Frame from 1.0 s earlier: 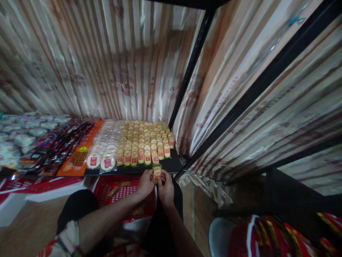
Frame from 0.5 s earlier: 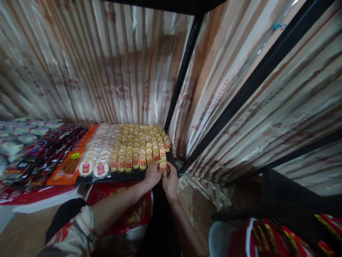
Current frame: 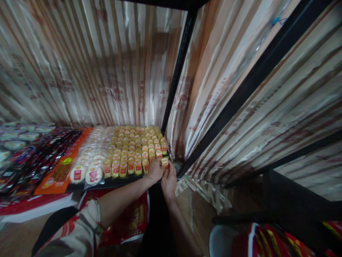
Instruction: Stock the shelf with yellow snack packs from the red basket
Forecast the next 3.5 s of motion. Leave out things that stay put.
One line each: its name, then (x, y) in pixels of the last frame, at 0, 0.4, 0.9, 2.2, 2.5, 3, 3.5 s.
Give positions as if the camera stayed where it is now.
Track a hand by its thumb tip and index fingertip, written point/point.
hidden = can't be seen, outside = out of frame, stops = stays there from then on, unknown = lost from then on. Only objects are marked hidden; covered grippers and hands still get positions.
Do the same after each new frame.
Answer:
yellow snack pack with red label: (165, 161) (168, 153) (169, 150) (165, 152) (165, 152) (166, 155) hidden
left hand: (161, 166)/(163, 164) (166, 156)/(166, 150) (167, 152)/(167, 149) (165, 150)/(164, 149) (164, 150)/(164, 147) (167, 152)/(168, 149) (167, 158)/(170, 159)
right hand: (168, 170)/(168, 161) (169, 164)/(171, 154) (169, 161)/(172, 151) (166, 161)/(168, 150) (166, 161)/(169, 151) (166, 162)/(169, 153) (165, 163)/(167, 155)

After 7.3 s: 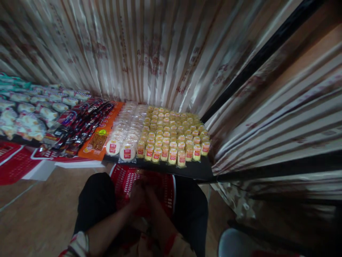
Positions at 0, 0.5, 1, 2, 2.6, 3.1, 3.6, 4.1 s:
yellow snack pack with red label: hidden (151, 181) (164, 185) (198, 177) (211, 161) (210, 156) (208, 155) (206, 154)
left hand: (141, 185)/(145, 183) (148, 184)/(149, 183) (158, 186)/(161, 186) (190, 179)/(196, 176) (204, 167)/(208, 163) (204, 162)/(208, 158) (205, 161)/(208, 156) (204, 161)/(205, 154)

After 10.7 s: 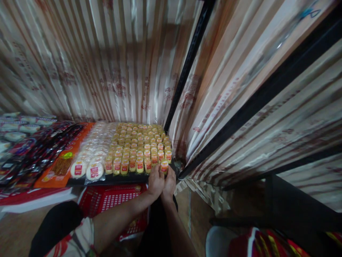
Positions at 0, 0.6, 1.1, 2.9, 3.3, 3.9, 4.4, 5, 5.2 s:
yellow snack pack with red label: (164, 167) (163, 164) (162, 163) (162, 157) stops
left hand: (160, 171)/(162, 165) (160, 169)/(159, 161) (160, 172)/(161, 164) (161, 174)/(163, 163) (161, 171)/(161, 161) stops
right hand: (165, 173)/(167, 165) (163, 169)/(167, 161) (162, 169)/(166, 160) (165, 157)/(174, 151) (165, 154)/(172, 148) (167, 147)/(173, 143) (169, 145)/(170, 142) (173, 143)/(171, 142) (172, 144)/(170, 142)

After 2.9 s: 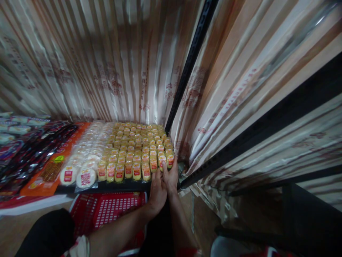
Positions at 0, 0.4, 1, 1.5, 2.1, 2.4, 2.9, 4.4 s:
left hand: (160, 181)/(162, 169) (161, 178)/(161, 166) (161, 175)/(161, 163) (162, 174)/(161, 163) (161, 175)/(161, 163) (162, 177)/(162, 164) (161, 176)/(168, 166) (152, 203)/(156, 199)
right hand: (165, 162)/(175, 155) (164, 159)/(173, 152) (167, 151)/(174, 146) (170, 149)/(171, 144) (174, 146)/(172, 144) (173, 148)/(171, 145) (174, 150)/(171, 146) (162, 188)/(160, 179)

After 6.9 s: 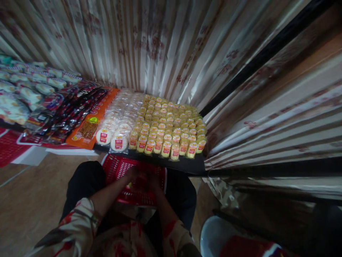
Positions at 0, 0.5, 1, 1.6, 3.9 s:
yellow snack pack with red label: hidden (144, 174) (154, 179) (176, 176) (204, 152)
left hand: (143, 173)/(143, 172) (143, 169)/(141, 174) (154, 172)/(152, 174) (172, 175)/(174, 173) (202, 152)/(205, 151)

